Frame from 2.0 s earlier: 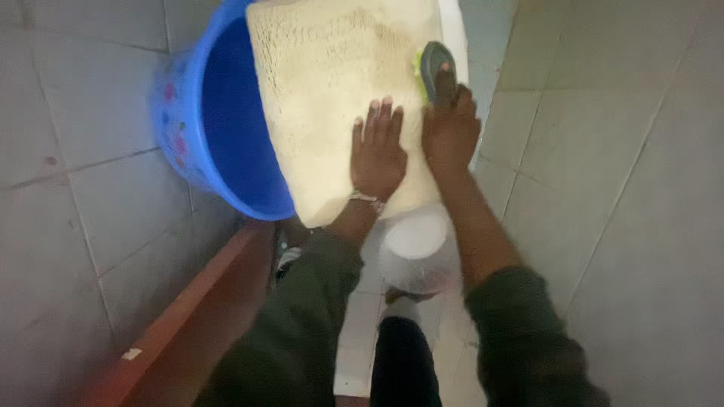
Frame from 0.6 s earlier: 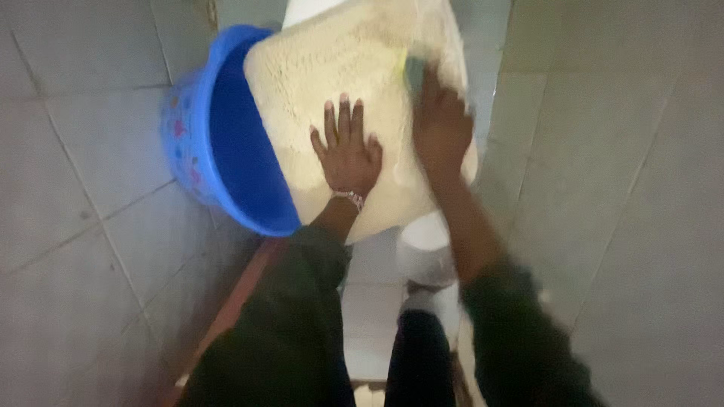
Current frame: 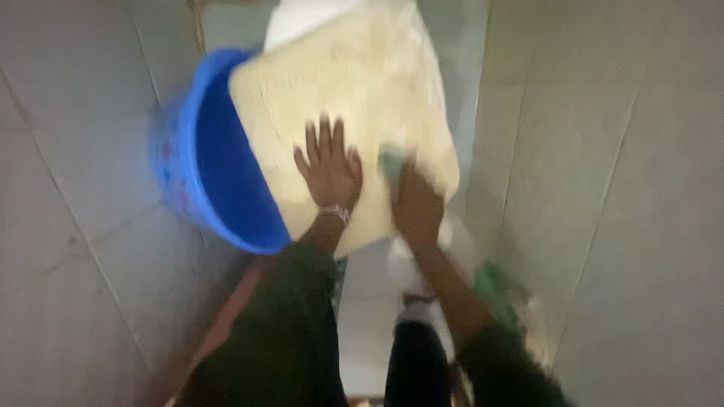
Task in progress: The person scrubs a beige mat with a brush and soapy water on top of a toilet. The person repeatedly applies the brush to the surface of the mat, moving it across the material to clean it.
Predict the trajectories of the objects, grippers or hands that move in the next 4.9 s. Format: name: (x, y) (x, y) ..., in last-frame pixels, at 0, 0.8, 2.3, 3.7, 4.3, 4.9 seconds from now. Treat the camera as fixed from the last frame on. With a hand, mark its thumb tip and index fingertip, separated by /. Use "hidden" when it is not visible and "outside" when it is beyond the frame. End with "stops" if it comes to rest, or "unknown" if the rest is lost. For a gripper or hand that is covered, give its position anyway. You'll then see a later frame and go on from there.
grey-green scrub brush: (398, 172) (394, 187) (411, 127) (407, 144) (425, 115) (452, 75)
left hand: (353, 148)/(337, 119) (340, 124)/(314, 100) (352, 121)/(336, 91) (350, 118)/(342, 97) (350, 126)/(342, 100) (358, 128)/(343, 101)
right hand: (403, 184)/(423, 155) (386, 202)/(410, 165) (402, 157)/(425, 125) (414, 152)/(420, 119) (425, 132)/(441, 99) (439, 91)/(473, 59)

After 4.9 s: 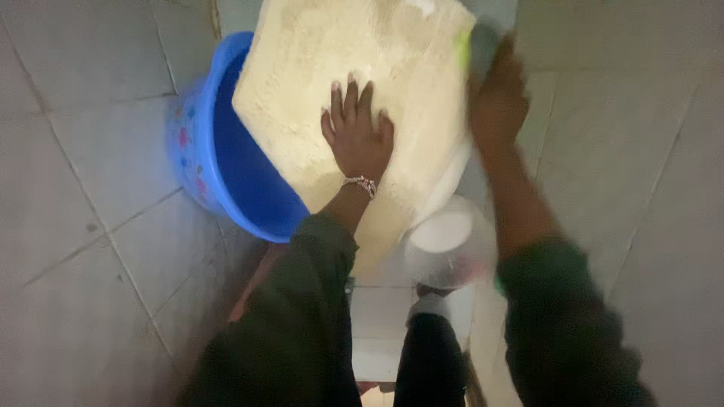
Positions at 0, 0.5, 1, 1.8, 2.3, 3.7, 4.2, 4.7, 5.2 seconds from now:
beige mat: (360, 116) (364, 113) (362, 117) (360, 126) (366, 139) (389, 131) (381, 129) (383, 131) (387, 130)
grey-green scrub brush: (486, 57) (450, 122) (410, 194) (415, 192) (419, 191) (433, 136) (431, 36) (434, 68) (416, 186)
left hand: (383, 114)/(367, 85) (381, 109)/(368, 80) (374, 115)/(366, 88) (380, 105)/(373, 76) (382, 110)/(370, 81) (377, 142)/(378, 118) stops
right hand: (471, 75)/(512, 38) (446, 132)/(467, 101) (416, 205)/(424, 171) (472, 79)/(488, 72) (416, 216)/(434, 174) (440, 127)/(453, 103) (437, 56)/(455, 13) (430, 91)/(448, 59) (413, 195)/(428, 166)

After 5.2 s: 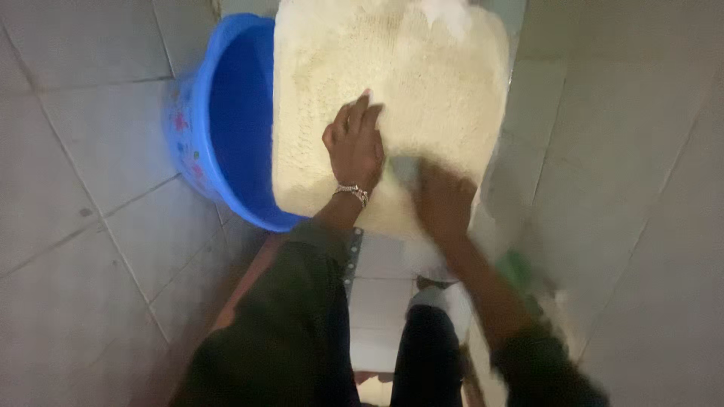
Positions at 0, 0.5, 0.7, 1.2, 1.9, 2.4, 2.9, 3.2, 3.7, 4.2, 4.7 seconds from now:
beige mat: (387, 116) (389, 114) (390, 110) (390, 125) (388, 130) (383, 119) (391, 115) (390, 115) (401, 113) (394, 108) (396, 115)
grey-green scrub brush: (415, 176) (402, 216) (412, 187) (424, 106) (440, 96) (427, 111) (374, 85) (394, 103) (403, 3) (359, 159) (378, 140)
left hand: (375, 130)/(380, 107) (380, 132)/(378, 110) (383, 123)/(380, 101) (389, 131)/(370, 96) (386, 123)/(357, 88) (417, 132)/(445, 100) (369, 88)/(401, 59) (384, 111)/(405, 74) (389, 26)/outside (349, 165)/(371, 135) (356, 145)/(379, 123)
right hand: (412, 185)/(428, 156) (400, 229)/(417, 196) (409, 205)/(427, 170) (429, 137)/(461, 90) (417, 133)/(458, 116) (415, 136)/(448, 123) (421, 142)/(450, 123) (425, 136)/(454, 120) (429, 136)/(459, 120) (426, 131)/(461, 114) (429, 136)/(464, 118)

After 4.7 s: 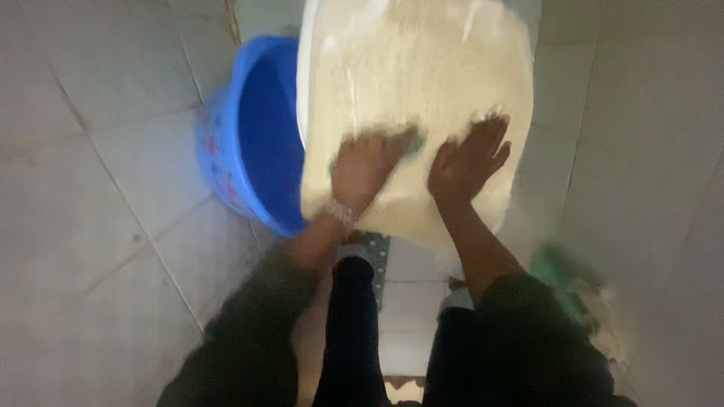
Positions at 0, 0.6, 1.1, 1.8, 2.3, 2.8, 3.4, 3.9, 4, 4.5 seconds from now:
beige mat: (416, 119) (419, 114) (431, 120) (425, 102) (441, 106) (425, 117) (424, 108) (431, 104) (432, 104) (435, 111)
grey-green scrub brush: (400, 145) (389, 76) (409, 130) (371, 113) (338, 34) (367, 122) (387, 175) (382, 132) (379, 141) (374, 131)
left hand: (379, 152)/(400, 129) (375, 96)/(383, 67) (404, 142)/(416, 99) (364, 127)/(365, 84) (337, 52)/(324, 11) (362, 128)/(362, 89) (369, 179)/(377, 146) (366, 138)/(370, 98) (368, 142)/(370, 101) (368, 132)/(368, 86)
right hand: (452, 136)/(487, 114) (450, 135)/(477, 107) (475, 71)/(486, 37) (430, 113)/(444, 81) (432, 110)/(445, 72) (419, 161)/(431, 127) (396, 112)/(400, 77) (400, 111)/(411, 76) stops

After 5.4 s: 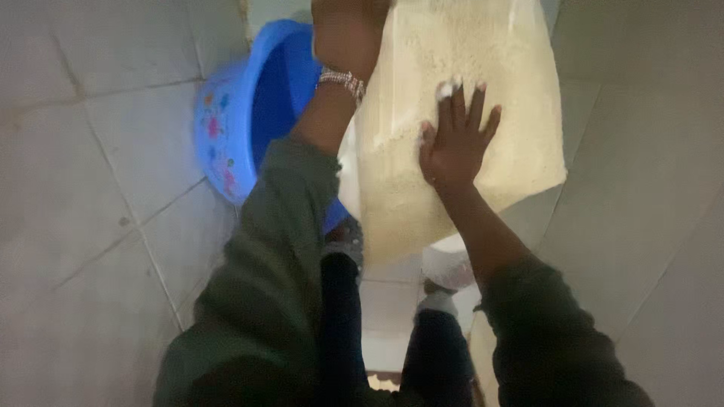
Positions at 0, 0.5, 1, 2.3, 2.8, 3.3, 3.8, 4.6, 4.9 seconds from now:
beige mat: (458, 115) (459, 114) (462, 121) (463, 122) (464, 130) (460, 127) (455, 122) (457, 117) (459, 118)
grey-green scrub brush: (392, 138) (389, 139) (393, 223) (395, 174) (393, 177) (400, 52) (396, 76) (390, 112) (393, 147)
left hand: (375, 29)/outside (381, 137)/(390, 117) (380, 219)/(403, 193) (375, 187)/(399, 159) (382, 173)/(396, 144) (379, 90)/(388, 62) (382, 70)/(377, 52) (381, 114)/(381, 101) (381, 151)/(386, 137)

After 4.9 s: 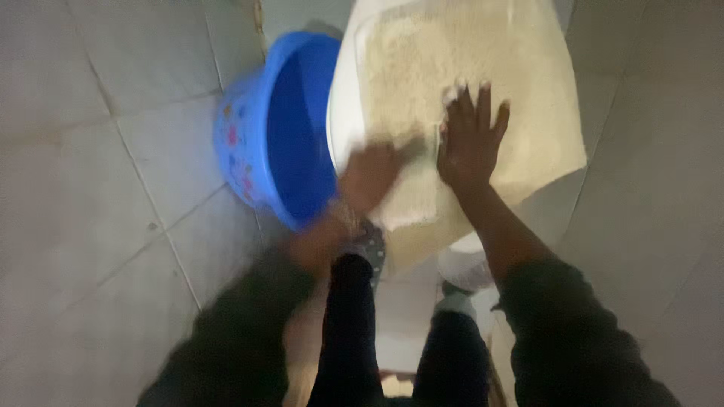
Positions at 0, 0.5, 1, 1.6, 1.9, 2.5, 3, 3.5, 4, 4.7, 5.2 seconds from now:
beige mat: (469, 122) (471, 121) (469, 129) (462, 135) (467, 125) (467, 126) (469, 127) (467, 129) (465, 143) (465, 138) (464, 133)
grey-green scrub brush: (404, 153) (414, 222) (410, 178) (407, 182) (399, 106) (398, 130) (411, 201) (412, 210) (394, 82) (356, 81) hidden
left hand: (392, 158)/(397, 144) (393, 211)/(421, 186) (398, 172)/(412, 148) (393, 172)/(405, 150) (396, 122)/(405, 106) (391, 142)/(397, 124) (394, 199)/(416, 177) (400, 198)/(405, 184) (378, 120)/(381, 96) (378, 122)/(352, 104) (368, 78)/(347, 35)

